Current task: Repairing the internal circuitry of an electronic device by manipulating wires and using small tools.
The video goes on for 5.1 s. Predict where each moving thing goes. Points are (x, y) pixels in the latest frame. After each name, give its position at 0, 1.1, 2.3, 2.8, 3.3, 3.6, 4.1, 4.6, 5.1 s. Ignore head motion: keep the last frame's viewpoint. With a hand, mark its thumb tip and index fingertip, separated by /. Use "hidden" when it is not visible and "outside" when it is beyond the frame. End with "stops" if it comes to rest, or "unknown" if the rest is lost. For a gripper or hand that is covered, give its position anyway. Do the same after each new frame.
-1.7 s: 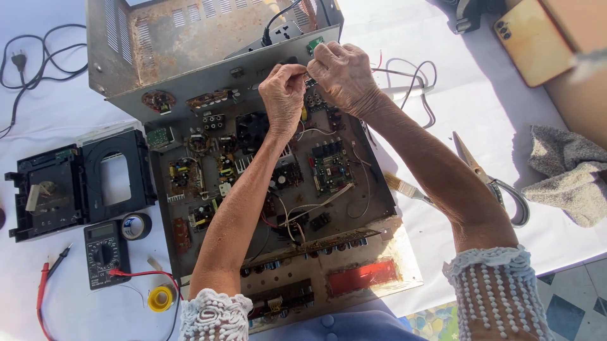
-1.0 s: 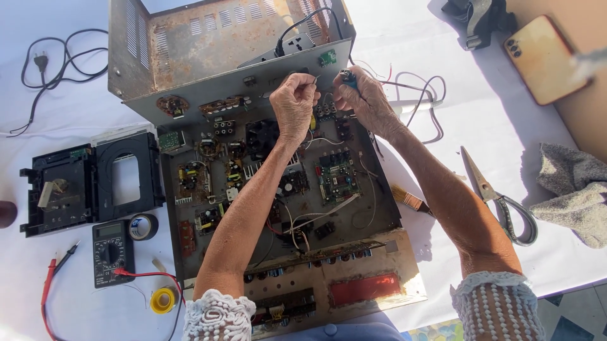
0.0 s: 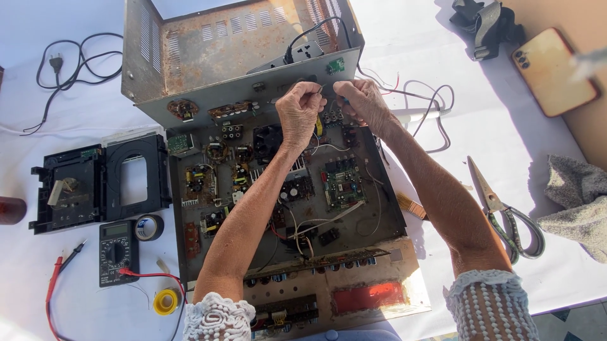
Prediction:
blue lighter: (345, 102) (344, 88) (342, 91) (342, 92) (368, 80) (374, 82) (349, 90) (344, 92) (342, 93)
right hand: (335, 85)/(339, 103) (336, 93)/(338, 82) (333, 96)/(335, 85) (333, 97)/(336, 85) (348, 81)/(360, 74) (355, 83)/(364, 77) (333, 89)/(336, 89) (333, 96)/(339, 88) (332, 99)/(337, 88)

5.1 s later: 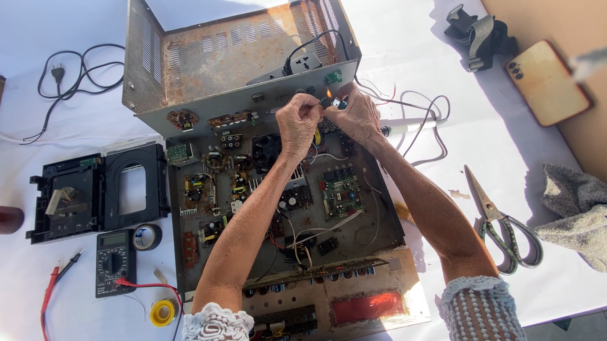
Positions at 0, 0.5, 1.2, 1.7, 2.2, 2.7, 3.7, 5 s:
blue lighter: (340, 105) (337, 107) (367, 98) (443, 197) (435, 266) stops
right hand: (330, 110)/(335, 99) (327, 113)/(334, 101) (364, 102)/(365, 97) (431, 185)/(428, 175) (425, 256)/(424, 234) (367, 114)/(361, 111) (317, 101)/(321, 103) (336, 96)/(330, 89)

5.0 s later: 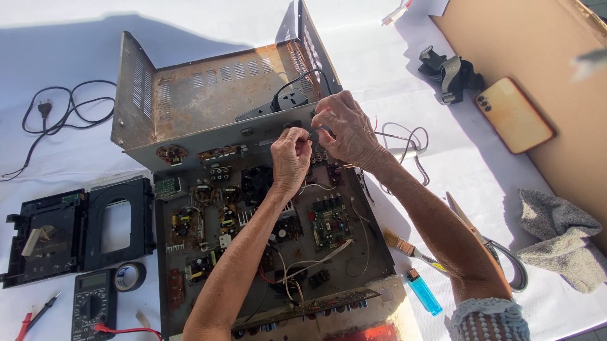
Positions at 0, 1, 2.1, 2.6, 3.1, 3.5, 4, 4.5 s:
right hand: (322, 132)/(316, 126) (313, 137)/(315, 134) (314, 140)/(319, 139) (313, 139)/(316, 139) (309, 134)/(307, 129) (309, 128)/(314, 133) (304, 133)/(306, 134) (310, 136)/(309, 135)

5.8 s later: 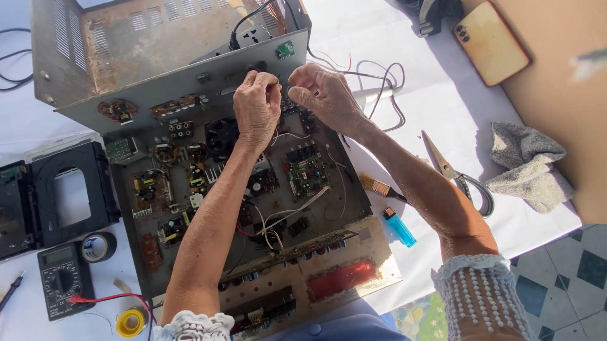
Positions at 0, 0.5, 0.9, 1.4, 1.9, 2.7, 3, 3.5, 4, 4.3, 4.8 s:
blue lighter: (399, 227) (399, 225) (400, 224) (312, 105) (299, 97) hidden hidden (292, 83) (287, 80) hidden hidden
thin wire: (281, 83) (275, 78) (275, 78) (266, 73) (266, 70) (267, 71) stops
left hand: (277, 86)/(277, 84) (272, 82)/(276, 86) (273, 82)/(276, 82) (270, 76)/(270, 82) (266, 77)/(270, 79) (265, 77)/(266, 71) stops
right hand: (291, 92)/(292, 89) (386, 225)/(391, 212) (393, 214)/(392, 208) (308, 93)/(291, 74) (293, 71)/(277, 75) (272, 67)/(283, 94) (269, 75)/(272, 78) (284, 66)/(278, 81) (267, 88)/(273, 82) (275, 77)/(277, 83) (276, 78)/(277, 78)

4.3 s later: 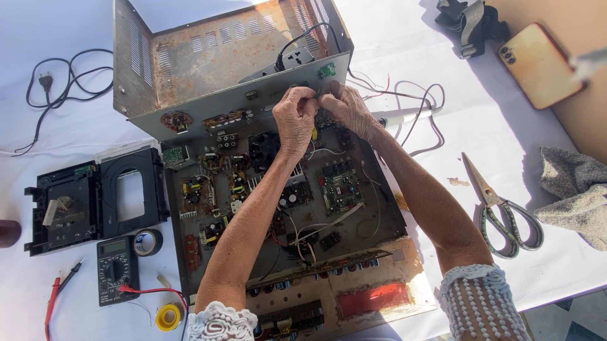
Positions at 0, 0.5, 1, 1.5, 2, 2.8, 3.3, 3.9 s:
blue lighter: hidden hidden hidden (330, 98) (330, 99) (329, 97) (330, 97) (343, 93)
right hand: (321, 95)/(322, 100) (321, 96)/(322, 96) (320, 92)/(321, 94) (322, 107)/(321, 90) (320, 105)/(321, 89) (320, 105)/(320, 90) (321, 106)/(322, 93) (333, 107)/(338, 83)

